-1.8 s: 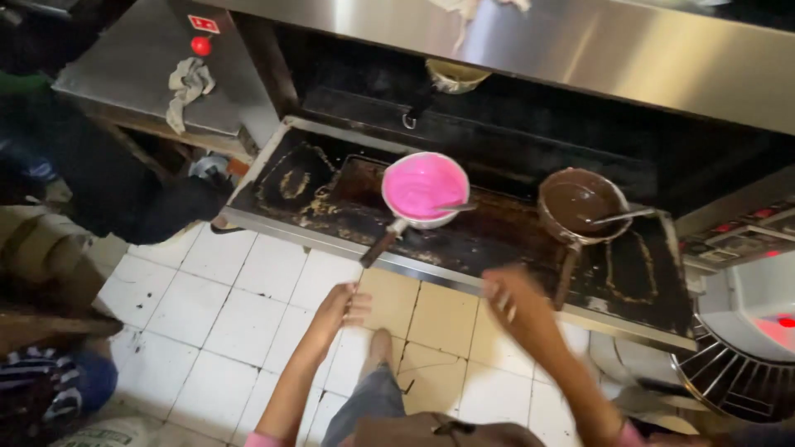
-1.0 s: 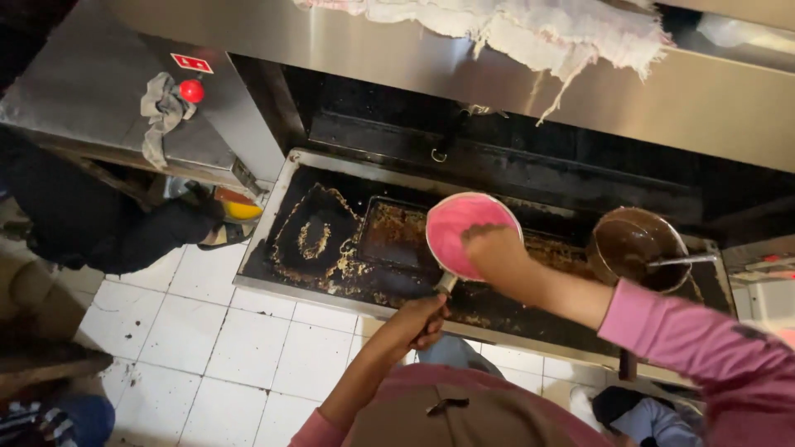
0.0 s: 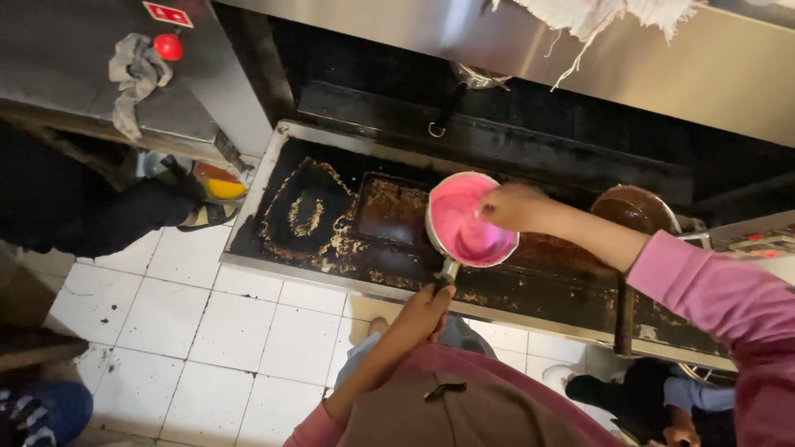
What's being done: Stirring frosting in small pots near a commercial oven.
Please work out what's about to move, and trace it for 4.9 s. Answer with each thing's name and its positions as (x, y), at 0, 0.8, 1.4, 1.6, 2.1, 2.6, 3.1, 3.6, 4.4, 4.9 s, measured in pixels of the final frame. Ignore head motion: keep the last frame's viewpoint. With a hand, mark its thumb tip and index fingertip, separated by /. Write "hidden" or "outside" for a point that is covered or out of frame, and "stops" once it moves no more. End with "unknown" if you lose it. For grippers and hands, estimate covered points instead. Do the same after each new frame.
saucepan of pink frosting: (472, 221) (457, 190) (461, 183) (462, 180) (457, 178) (459, 180) (448, 179) (448, 180) (447, 177) (502, 184)
metal spoon coated in pink frosting: (477, 219) (481, 173) (479, 214) (459, 163) (473, 194) hidden hidden hidden hidden (510, 166)
left hand: (450, 288)/(446, 302) (445, 262)/(446, 278) (454, 255)/(458, 261) (456, 255)/(458, 263) (458, 252)/(460, 262) (455, 252)/(458, 259) (452, 254)/(452, 264) (454, 257)/(455, 263) (452, 251)/(453, 266) (493, 252)/(493, 260)
right hand: (486, 222)/(482, 223) (518, 189)/(523, 191) (480, 207)/(483, 215) (477, 167)/(468, 165) (489, 193)/(493, 197) (495, 180)/(499, 180) (484, 179)/(490, 179) (471, 163)/(480, 168) (462, 205)/(462, 197) (524, 157)/(529, 156)

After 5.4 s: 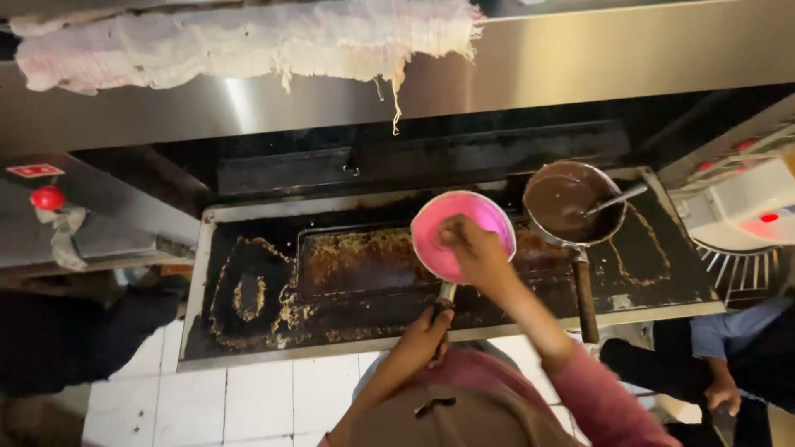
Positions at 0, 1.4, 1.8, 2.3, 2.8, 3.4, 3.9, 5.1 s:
metal spoon coated in pink frosting: hidden (473, 216) (460, 257) (450, 227) (472, 237) (471, 202) (511, 233) (497, 247)
left hand: (448, 312)/(448, 323) (449, 314)/(448, 319) (441, 312)/(443, 316) (443, 315)/(441, 317) (437, 312)/(436, 314) (432, 307)/(433, 312) (433, 308)/(433, 319) (443, 314)/(441, 323)
right hand: (452, 230)/(452, 223) (470, 195)/(470, 190) (481, 252)/(468, 248) (469, 217)/(459, 209) (516, 248)/(493, 244) (513, 217)/(489, 208) (533, 246)/(519, 239) (501, 230)/(499, 224)

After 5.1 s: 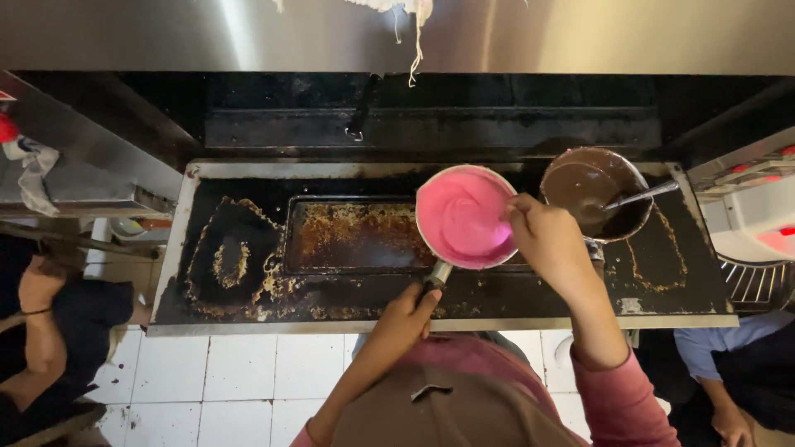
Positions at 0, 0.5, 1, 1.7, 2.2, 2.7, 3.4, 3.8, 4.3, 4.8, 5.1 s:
metal spoon coated in pink frosting: (502, 226) (473, 211) hidden hidden hidden hidden hidden (462, 209) (469, 208) (475, 208) hidden
right hand: (509, 207)/(507, 201) (490, 199)/(485, 192) (455, 260)/(439, 241) (467, 207)/(458, 195) (448, 238)/(436, 224) (462, 244)/(449, 230) (466, 214)/(458, 205) (473, 215)/(471, 209) (478, 211)/(473, 201) (492, 196)/(484, 182) (459, 216)/(453, 209)

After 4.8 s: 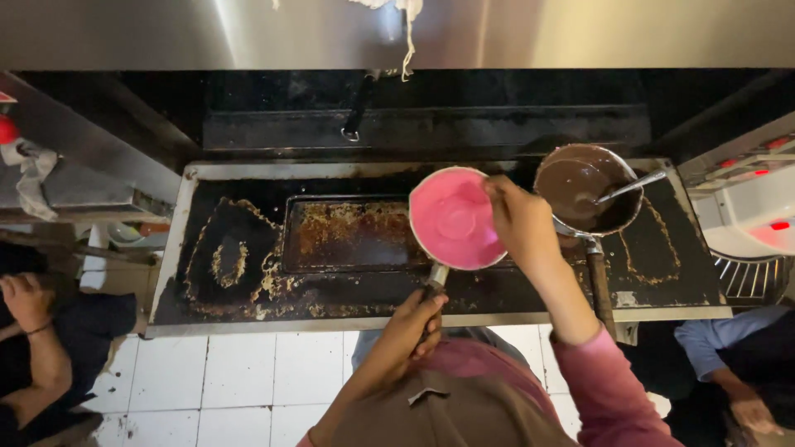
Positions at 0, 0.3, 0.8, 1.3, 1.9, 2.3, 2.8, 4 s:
right hand: (493, 195)/(484, 181) (460, 216)/(454, 209) (443, 238)/(433, 224) (458, 244)/(447, 231) (470, 233)/(463, 223) (471, 221)/(461, 207) (482, 201)/(474, 189) (470, 162)/(479, 183)

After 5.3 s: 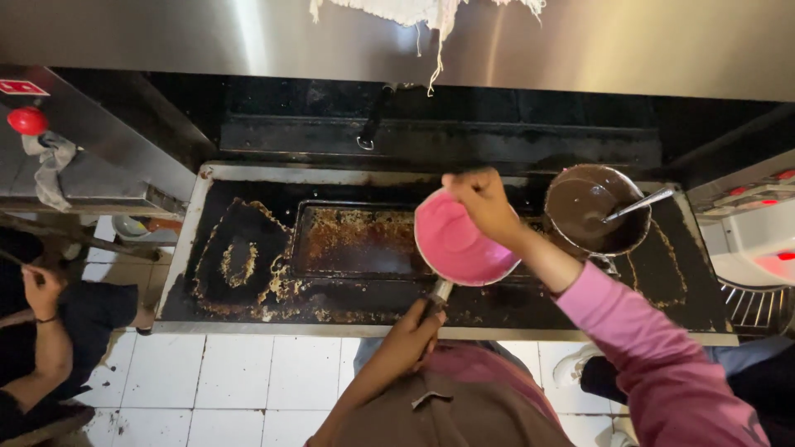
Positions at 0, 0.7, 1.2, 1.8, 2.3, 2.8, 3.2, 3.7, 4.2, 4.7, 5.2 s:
metal spoon coated in pink frosting: (457, 219) (452, 229) (464, 229) (459, 227) (499, 212) (492, 230) (470, 244) (501, 235) (482, 239) (468, 230) (455, 220)
right hand: (454, 176)/(473, 202) (455, 208)/(468, 224) (492, 159)/(513, 186) (456, 173)/(477, 196) (519, 210)/(517, 206) (518, 231)/(502, 222) (490, 248)/(489, 253) (520, 241)/(514, 238) (515, 236)/(517, 234) (500, 238)/(497, 232) (484, 236)/(481, 233)

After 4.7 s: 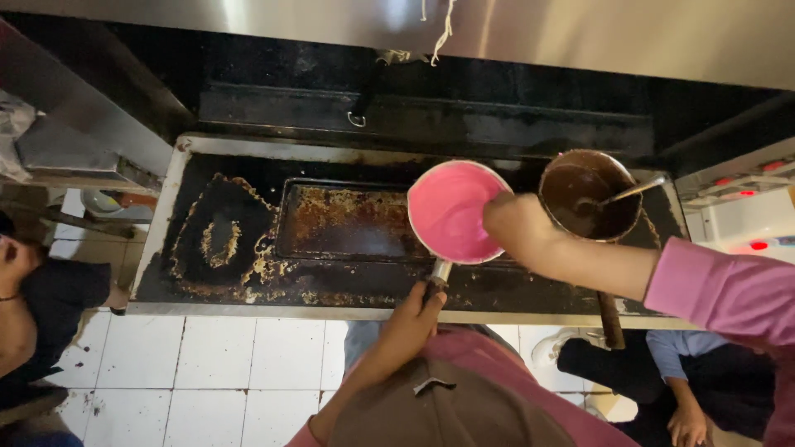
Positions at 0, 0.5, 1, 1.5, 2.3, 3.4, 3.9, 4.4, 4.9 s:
metal spoon coated in pink frosting: (466, 213) (453, 203) (457, 214) (450, 206) (470, 198) (451, 225) (469, 235) hidden hidden
left hand: (442, 297)/(439, 302) (443, 295)/(438, 300) (441, 294)/(435, 294) (438, 295)/(432, 292) (435, 294)/(427, 287) (443, 291)/(435, 289) (439, 289)/(434, 285) (437, 292)/(425, 286) (432, 291)/(420, 285)
right hand: (498, 222)/(495, 216) (482, 220)/(479, 217) (490, 230)/(484, 225) (486, 223)/(478, 214) (493, 190)/(486, 187) (472, 230)/(471, 240) (501, 234)/(487, 227) (481, 236)/(459, 228) (482, 226)/(462, 220)

